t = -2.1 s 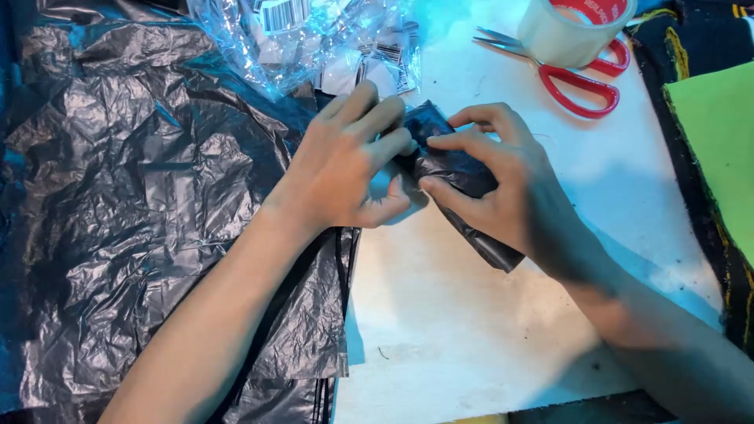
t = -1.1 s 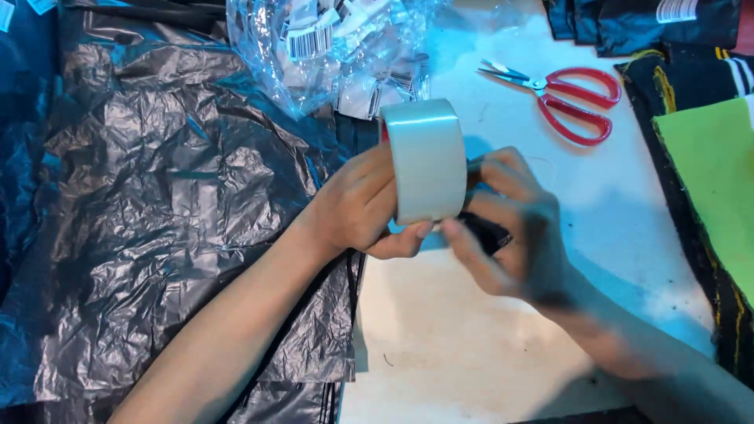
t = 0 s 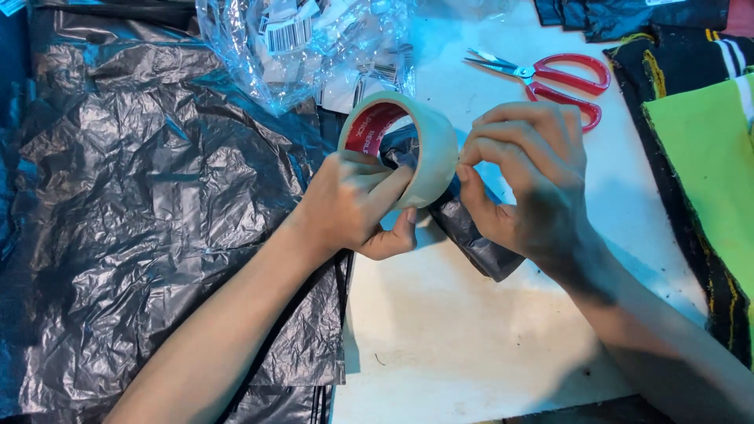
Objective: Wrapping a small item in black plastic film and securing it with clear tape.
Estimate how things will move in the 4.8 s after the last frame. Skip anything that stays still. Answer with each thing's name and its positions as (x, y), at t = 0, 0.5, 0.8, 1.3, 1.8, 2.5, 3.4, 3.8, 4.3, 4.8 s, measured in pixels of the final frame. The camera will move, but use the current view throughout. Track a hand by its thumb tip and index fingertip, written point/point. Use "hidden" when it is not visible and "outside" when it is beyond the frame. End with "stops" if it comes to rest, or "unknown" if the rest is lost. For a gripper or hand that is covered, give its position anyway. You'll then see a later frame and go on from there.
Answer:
clear tape roll with red core: (398, 151) (394, 148) (394, 148) (398, 152) (401, 153) (416, 169) (382, 163) (389, 168) (390, 168) (381, 152)
red-handled scissors: (541, 79) (541, 79) (541, 79) (541, 79) (541, 79) (541, 79) (542, 76) (548, 78) (543, 91) (530, 97)
left hand: (415, 206)/(398, 196) (409, 199)/(400, 181) (415, 201)/(402, 184) (420, 206)/(402, 192) (416, 210)/(404, 198) (417, 216)/(448, 177) (385, 120)/(398, 103) (380, 108)/(374, 99) (384, 105)/(388, 87) (386, 133)/(396, 88)
right hand: (463, 155)/(468, 155) (445, 199)/(463, 128) (449, 171)/(452, 158) (468, 141)/(471, 134) (489, 138)/(486, 132) (482, 137)/(484, 136) (529, 86)/(549, 67) (551, 100)/(569, 77) (534, 111)/(576, 96) (497, 169)/(550, 61)

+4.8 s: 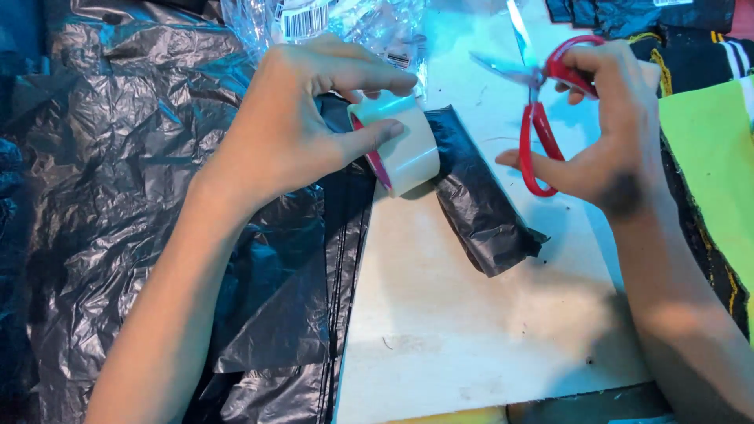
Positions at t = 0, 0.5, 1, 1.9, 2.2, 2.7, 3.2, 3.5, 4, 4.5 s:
clear tape roll with red core: (395, 144) (407, 143) (411, 141) (411, 141) (411, 140) (412, 140) (412, 139) (414, 140) (413, 141) (397, 112)
red-handled scissors: (540, 94) (509, 129) (513, 120) (487, 134) (486, 135) (483, 140) (490, 138) (477, 147) (480, 145) (568, 85)
left hand: (399, 125)/(410, 80) (419, 147)/(435, 117) (424, 149)/(444, 129) (434, 148)/(438, 136) (433, 158)/(449, 132) (435, 158)/(444, 131) (432, 158)/(448, 128) (433, 156)/(446, 127) (430, 158)/(457, 122) (417, 120)/(420, 60)
right hand: (503, 166)/(561, 59) (497, 160)/(524, 99) (508, 144)/(529, 89) (485, 153)/(506, 102) (485, 154)/(503, 107) (484, 159)/(503, 112) (493, 158)/(508, 112) (477, 167)/(495, 122) (477, 160)/(495, 121) (567, 101)/(589, 77)

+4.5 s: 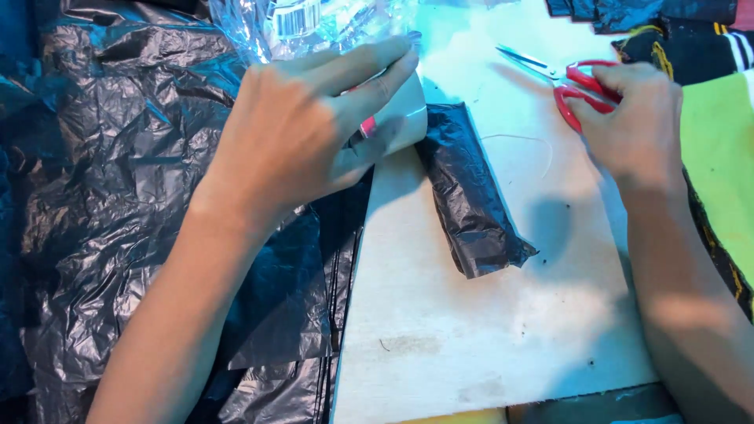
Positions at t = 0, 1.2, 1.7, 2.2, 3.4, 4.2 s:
black plastic-wrapped package: (468, 192) (477, 159) (518, 145) (554, 94) (448, 162) (435, 178)
clear tape roll with red core: (392, 112) (389, 96) (391, 97) (431, 104) hidden (447, 128)
red-handled scissors: (568, 82) (545, 84) stops
cut strip of clear tape: (412, 42) (417, 85) (429, 87) (477, 61) (405, 20) (425, 38)
left hand: (413, 119)/(414, 58) (408, 119)/(413, 105) (410, 153)/(423, 91) (390, 139)/(471, 86) (436, 135)/(403, 16) (447, 165)/(425, 36)
right hand: (567, 99)/(589, 74) (494, 198)/(489, 149) (514, 146)/(545, 95) (551, 89)/(607, 55) (437, 182)/(472, 125) (431, 195)/(454, 131)

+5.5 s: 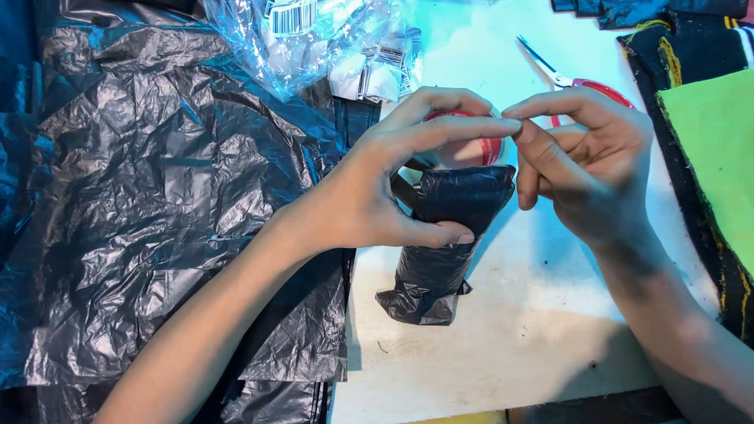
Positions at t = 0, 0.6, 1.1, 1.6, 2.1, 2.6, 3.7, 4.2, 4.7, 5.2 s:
black plastic-wrapped package: (443, 239) (437, 239) (435, 239) (435, 245) (442, 206) (429, 180) (412, 171) (414, 174) (417, 157) (420, 122)
cut strip of clear tape: (502, 118) (512, 117) (511, 101) (488, 117) (495, 79) (507, 51) (458, 151) (422, 170) (429, 167) (433, 127)
left hand: (475, 235)/(507, 132) (470, 228)/(498, 127) (472, 226)/(498, 113) (469, 223)/(506, 158) (470, 189)/(448, 98) (446, 160)/(438, 89) (425, 148)/(433, 128) (372, 140)/(435, 152) (386, 143)/(438, 134) (403, 172)/(428, 70)
right hand: (518, 130)/(507, 120) (552, 127)/(512, 103) (589, 116)/(528, 72) (592, 114)/(516, 113) (481, 161)/(514, 62) (480, 128)/(530, 38) (488, 161)/(478, 155) (450, 192)/(438, 175) (469, 185)/(445, 176) (462, 186)/(452, 136)

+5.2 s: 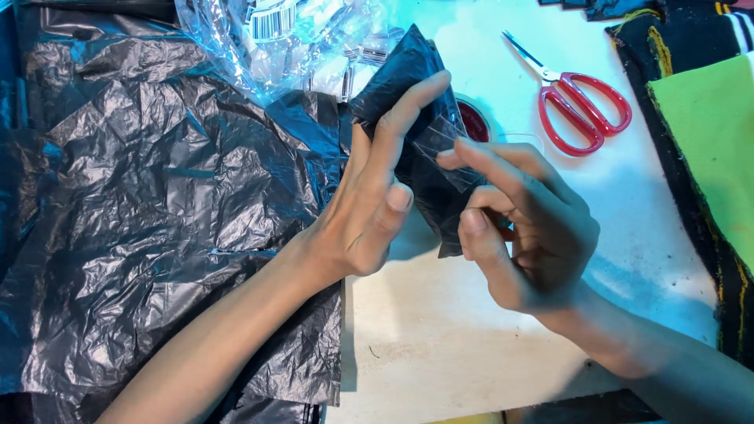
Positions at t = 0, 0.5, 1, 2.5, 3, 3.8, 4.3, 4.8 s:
black plastic-wrapped package: (424, 141) (420, 139) (410, 138) (437, 130) (418, 159) (466, 129) (462, 131) (455, 149)
left hand: (399, 201)/(435, 84) (422, 187)/(450, 105) (395, 157)/(414, 74) (409, 150)/(389, 37) (392, 123)/(370, 48) (370, 92)/(402, 103) (375, 103)/(405, 110) (314, 84)/(370, 123)
right hand: (469, 213)/(461, 157) (444, 220)/(448, 159) (420, 229)/(420, 164) (447, 185)/(482, 151) (439, 201)/(458, 155) (485, 165)/(507, 109) (444, 181)/(482, 105) (445, 195)/(458, 125)

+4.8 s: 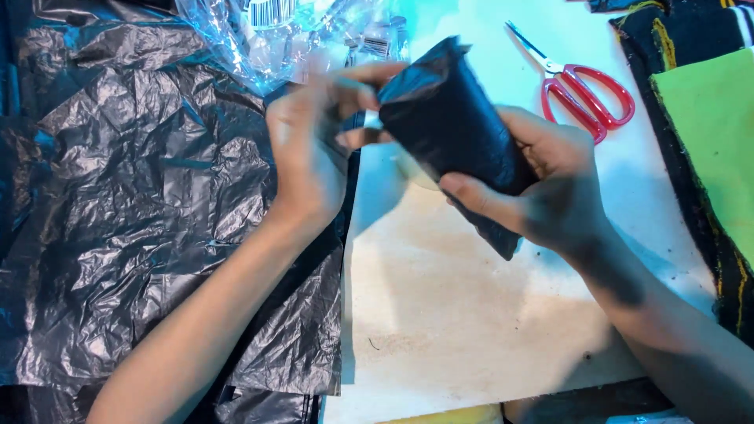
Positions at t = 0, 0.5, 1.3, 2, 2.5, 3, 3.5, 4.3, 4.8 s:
black plastic-wrapped package: (459, 141) (411, 151) (417, 141) (350, 170) (438, 159) (436, 182) (434, 182) (422, 176) (427, 182)
left hand: (317, 73)/(373, 114) (393, 98)/(390, 65) (331, 67)/(348, 149) (250, 197)/(336, 206) (400, 137)/(394, 102) (414, 133)/(383, 117) (408, 130)/(389, 108) (398, 120)/(407, 102) (408, 116)/(415, 105)
right hand: (449, 188)/(462, 117) (432, 229)/(448, 228) (426, 227)/(471, 253) (519, 160)/(433, 189) (459, 155)/(480, 110) (468, 145)/(461, 156) (473, 109)/(460, 107) (462, 152)/(458, 135) (471, 127)/(480, 85)

